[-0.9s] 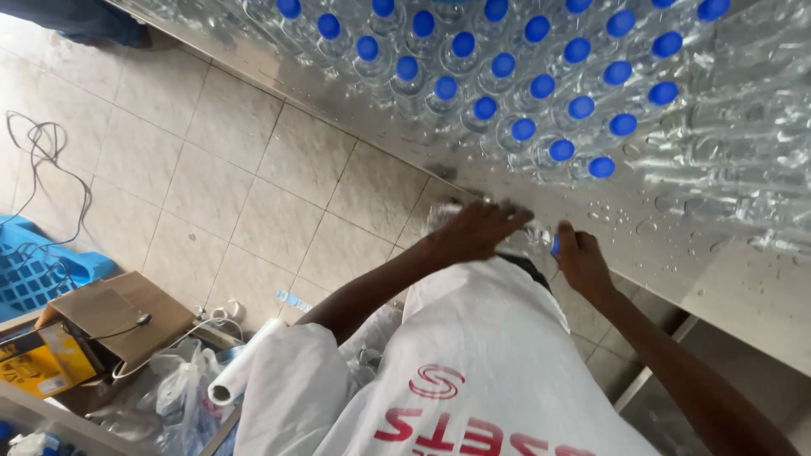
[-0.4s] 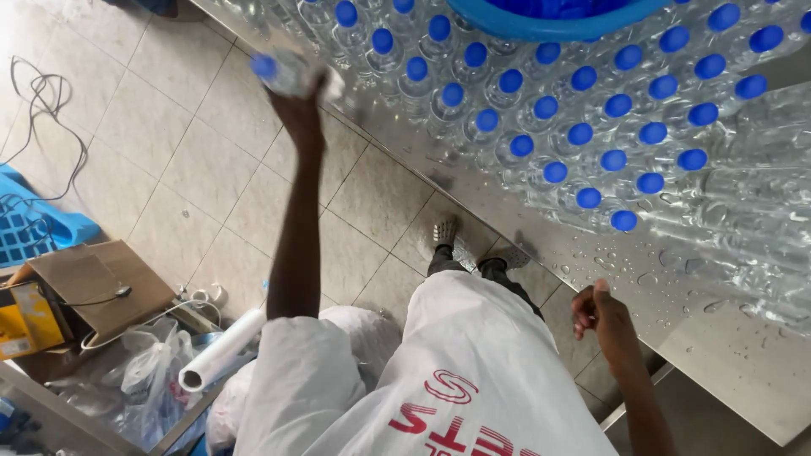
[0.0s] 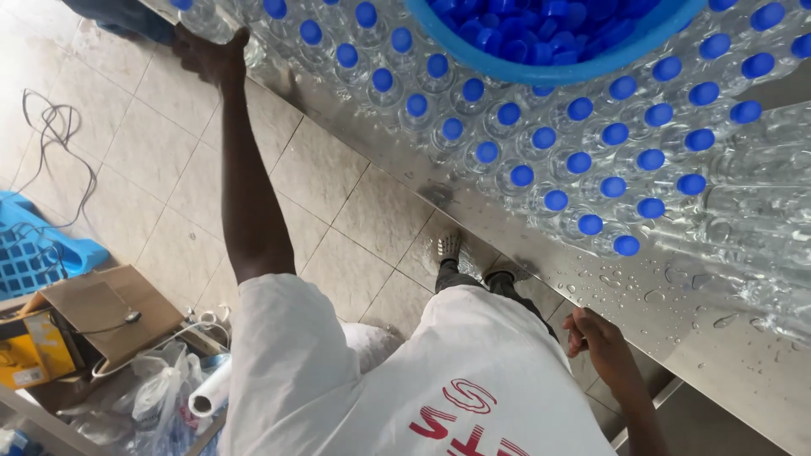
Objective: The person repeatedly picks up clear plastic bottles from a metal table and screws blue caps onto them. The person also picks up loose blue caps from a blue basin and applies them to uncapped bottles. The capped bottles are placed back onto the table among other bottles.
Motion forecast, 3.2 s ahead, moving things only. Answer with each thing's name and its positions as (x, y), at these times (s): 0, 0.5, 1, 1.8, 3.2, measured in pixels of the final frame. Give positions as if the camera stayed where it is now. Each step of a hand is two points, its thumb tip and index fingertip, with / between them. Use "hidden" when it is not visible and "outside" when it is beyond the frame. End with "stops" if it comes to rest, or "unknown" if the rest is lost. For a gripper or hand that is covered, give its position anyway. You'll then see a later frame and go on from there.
clear plastic bottle with blue cap: hidden outside outside (690, 319) (310, 146)
left hand: (251, 25)/(171, 21) (251, 86)/(243, 65) (552, 307)/(553, 297) (666, 358)/(669, 299) (350, 145)/(300, 133)
right hand: (579, 311)/(565, 333) (723, 296)/(724, 308) outside (764, 321)/(744, 303) (602, 297)/(573, 328)

